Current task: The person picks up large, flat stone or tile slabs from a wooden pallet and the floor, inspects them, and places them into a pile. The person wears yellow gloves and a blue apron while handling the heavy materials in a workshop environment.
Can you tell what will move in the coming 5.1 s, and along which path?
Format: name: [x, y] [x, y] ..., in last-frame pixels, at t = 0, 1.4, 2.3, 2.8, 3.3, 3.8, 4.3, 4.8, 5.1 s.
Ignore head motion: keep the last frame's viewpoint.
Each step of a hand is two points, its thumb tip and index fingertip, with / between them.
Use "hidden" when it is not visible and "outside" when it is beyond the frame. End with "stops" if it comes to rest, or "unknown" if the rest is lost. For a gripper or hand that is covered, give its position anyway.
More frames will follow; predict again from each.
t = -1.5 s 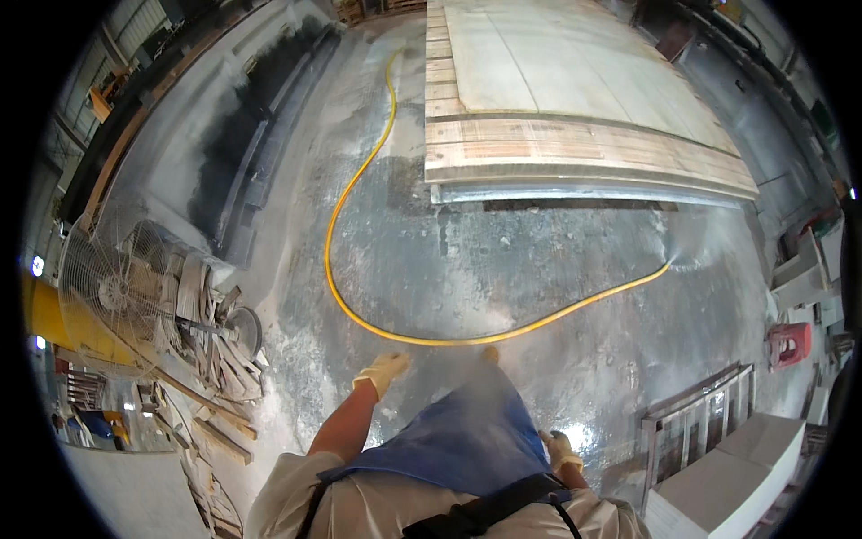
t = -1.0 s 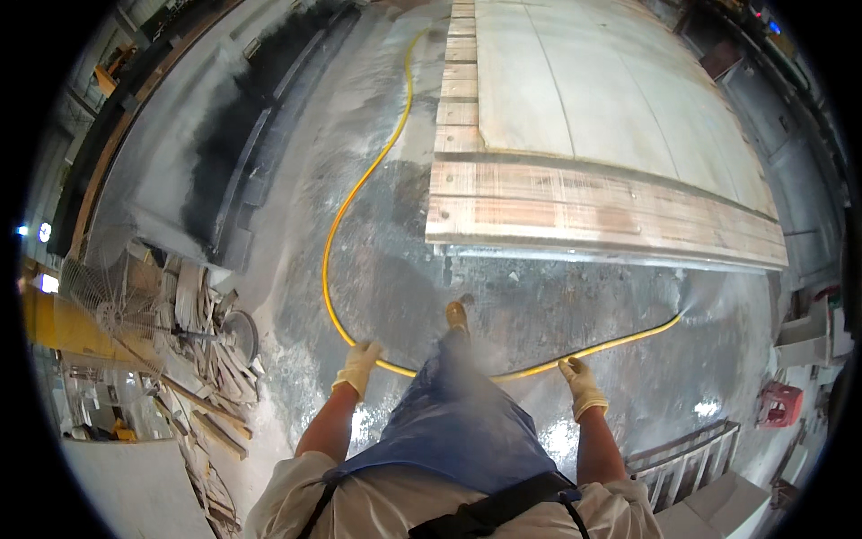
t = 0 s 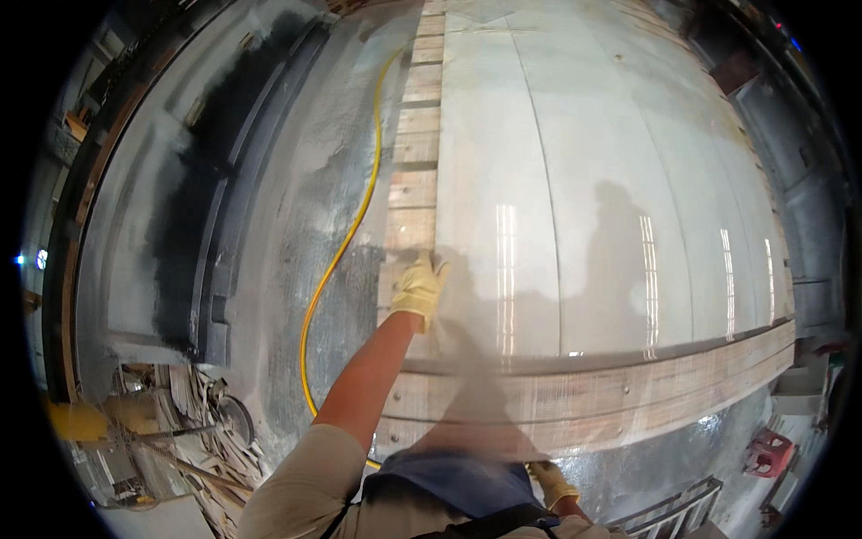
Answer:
long marble slab with a yellow streak: [493, 178] [472, 212] [381, 404] [401, 508] outside outside outside outside outside
left hand: [446, 267]/[423, 252] [413, 269]/[405, 276] outside outside outside outside outside outside unknown
right hand: [530, 464]/[530, 463] [541, 465]/[535, 468] [439, 362]/[419, 366] [350, 386]/[351, 400] [315, 482]/[326, 490] [308, 517]/[319, 523] outside outside outside

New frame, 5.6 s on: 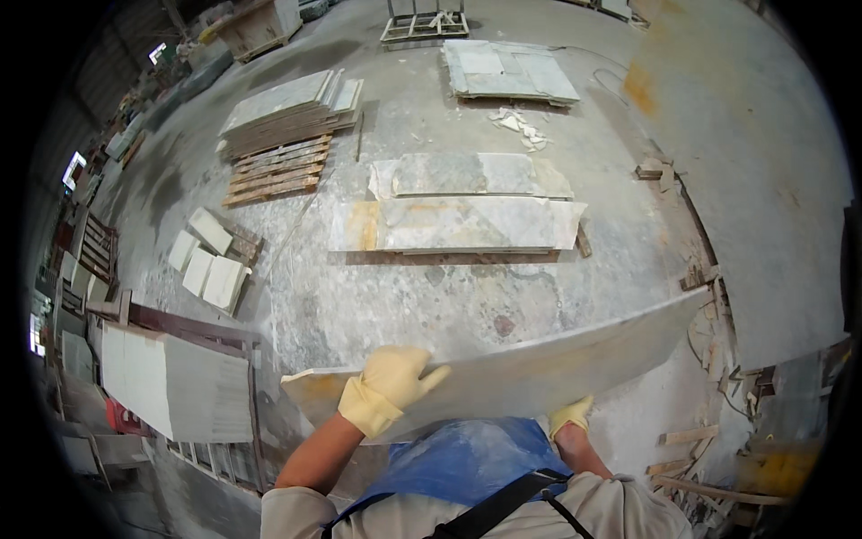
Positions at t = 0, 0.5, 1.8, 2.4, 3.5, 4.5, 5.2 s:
long marble slab with a yellow streak: [505, 381] [453, 252] [470, 202] [469, 214] [448, 222] [462, 222] [462, 222]
left hand: [446, 371]/[419, 371] [397, 210]/[378, 214] [424, 186]/[412, 191] [424, 198]/[414, 203] [391, 230]/[385, 237] [393, 249]/[394, 256] [388, 181]/[385, 189]
right hand: [591, 385]/[574, 371] [545, 300]/[528, 287] [508, 246]/[498, 250] [500, 254]/[490, 266] [507, 259]/[497, 268] [508, 275]/[502, 283] [446, 308]/[445, 329]

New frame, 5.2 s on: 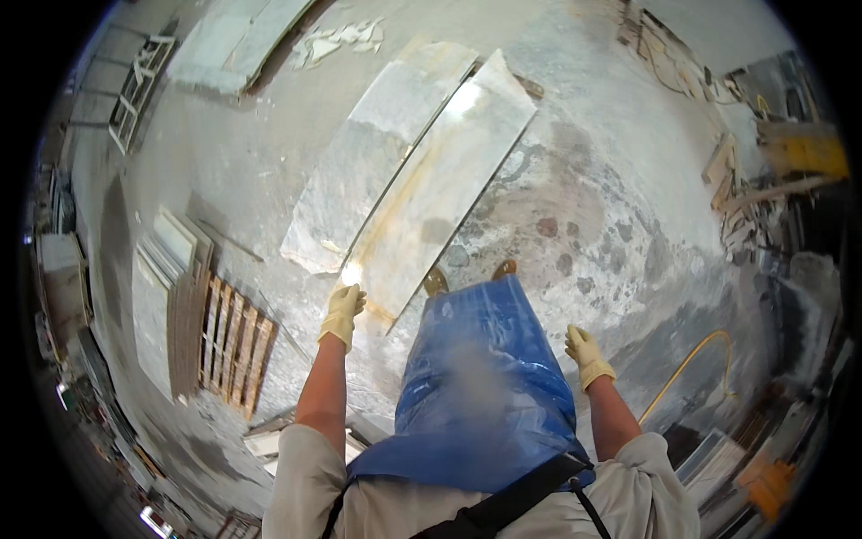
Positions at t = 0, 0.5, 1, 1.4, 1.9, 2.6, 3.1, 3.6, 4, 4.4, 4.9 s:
left hand: [358, 285]/[359, 288] [505, 258]/[493, 259] [644, 282]/[632, 277] [711, 311]/[701, 304] [732, 340]/[726, 332] [740, 348]/[736, 343] [756, 384]/[754, 380] [745, 366]/[744, 360] [757, 383]/[754, 379] [756, 403]/[755, 399] [753, 391]/[752, 386]
right hand: [570, 328]/[571, 329] [602, 379]/[599, 378] [649, 407]/[635, 406] [648, 411]/[632, 409] [676, 407]/[663, 405] [715, 417]/[706, 417] [713, 415]/[706, 414] [749, 423]/[744, 422] [745, 427]/[739, 427] [745, 436]/[740, 435] [736, 461]/[731, 462]

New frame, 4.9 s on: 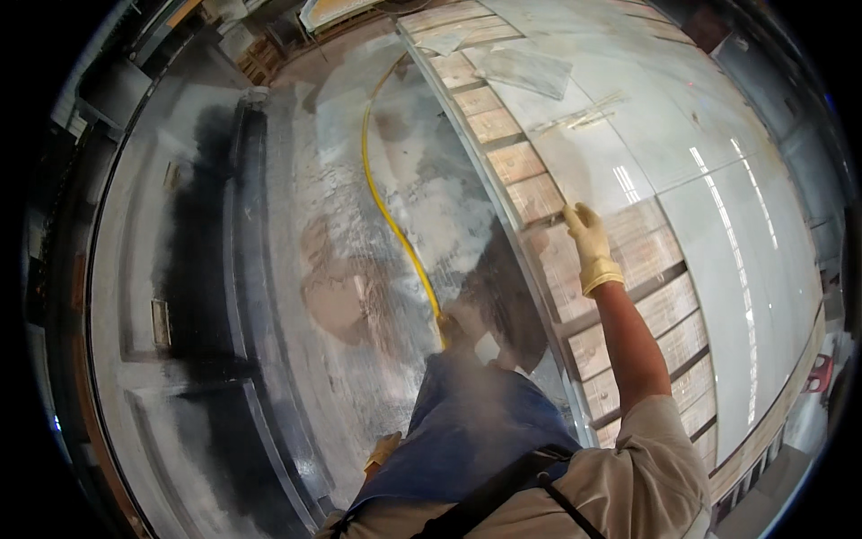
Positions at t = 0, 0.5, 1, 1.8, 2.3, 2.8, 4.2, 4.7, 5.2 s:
bunch of thin stone strips: [582, 116] [582, 116] [590, 105] [590, 132] [543, 117] [512, 111] [515, 46] [520, 70] [526, 71]
broken marble piece with a jagged edge: [439, 44] [439, 44] [439, 44] [439, 44] [443, 43] [443, 48] [450, 29] [461, 58] [470, 68]
left hand: [400, 435]/[398, 435] [364, 281]/[369, 290] [369, 170]/[368, 183] [417, 66]/[422, 76] [426, 52]/[434, 62] [428, 55]/[434, 63] [424, 35]/[443, 38] [443, 64]/[458, 69] [453, 75]/[459, 81]
right hand: [565, 209]/[573, 206] [585, 127]/[607, 146] [576, 119]/[592, 122] [580, 144]/[592, 154] [533, 122]/[540, 134] [488, 121]/[495, 128] [508, 60]/[508, 64] [505, 84]/[512, 86] [514, 84]/[523, 87]

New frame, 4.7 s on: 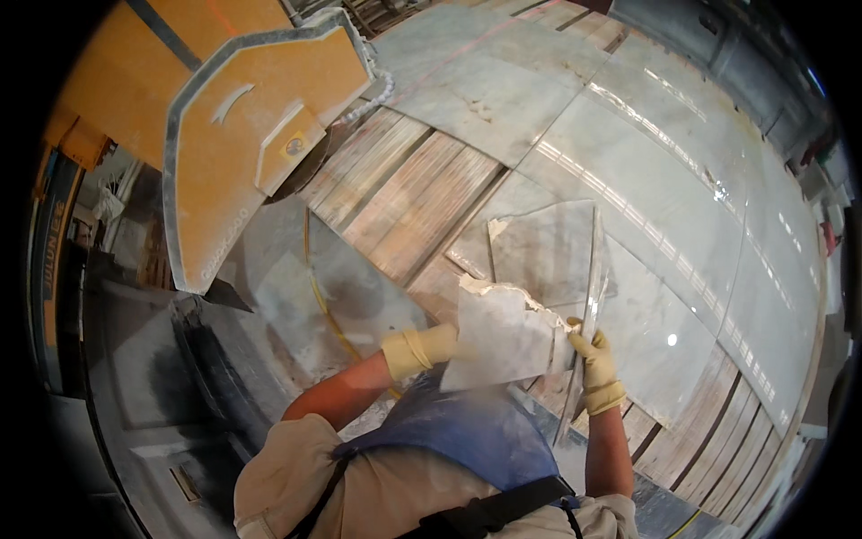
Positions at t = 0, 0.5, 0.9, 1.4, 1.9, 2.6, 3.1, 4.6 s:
bunch of thin stone strips: [590, 313] [603, 318] [621, 313] [667, 391] [655, 469] [647, 537] outside hidden
broken marble piece with a jagged edge: [505, 337] [511, 329] [513, 313] [547, 348] [615, 442] [652, 524] outside hidden
left hand: [479, 355]/[494, 335] [489, 347]/[493, 337] [486, 326]/[506, 320] [511, 331]/[538, 333] [588, 439]/[605, 422] [642, 523]/[640, 518] outside unknown
right hand: [573, 338]/[573, 323] [587, 337]/[592, 325] [602, 331]/[616, 333] [645, 394]/[651, 382] [646, 469]/[648, 458] [640, 538]/[643, 527] outside unknown

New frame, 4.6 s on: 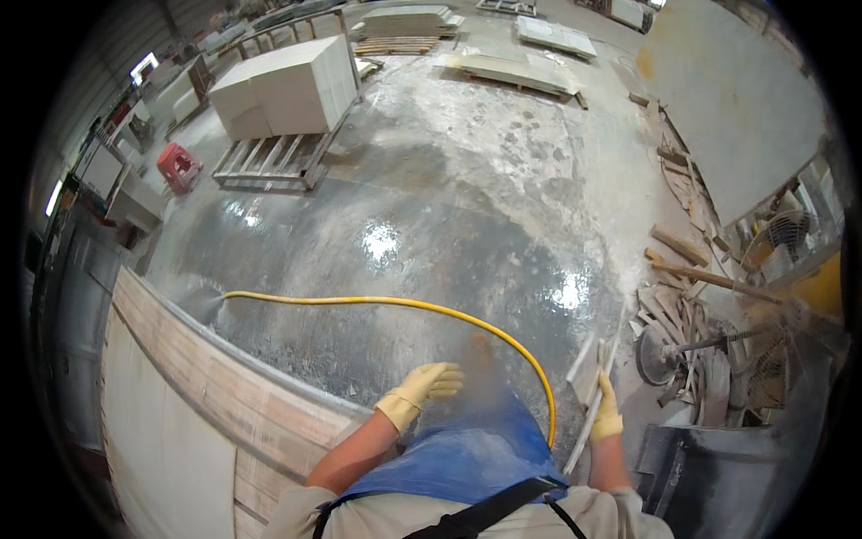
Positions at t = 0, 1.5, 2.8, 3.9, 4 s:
bunch of thin stone strips: [601, 388] [271, 94] [183, 115] [147, 122] [144, 118]
broken marble piece with a jagged edge: [586, 373] [260, 92] [179, 113] [145, 117] [140, 116]
left hand: [443, 365]/[454, 370] [229, 211]/[237, 221] [155, 199]/[159, 204] [134, 208]/[138, 210] [134, 208]/[138, 209]
right hand: [602, 374]/[586, 369] [267, 87]/[265, 97] [181, 109]/[181, 116] [145, 118]/[147, 121] [141, 117]/[142, 120]

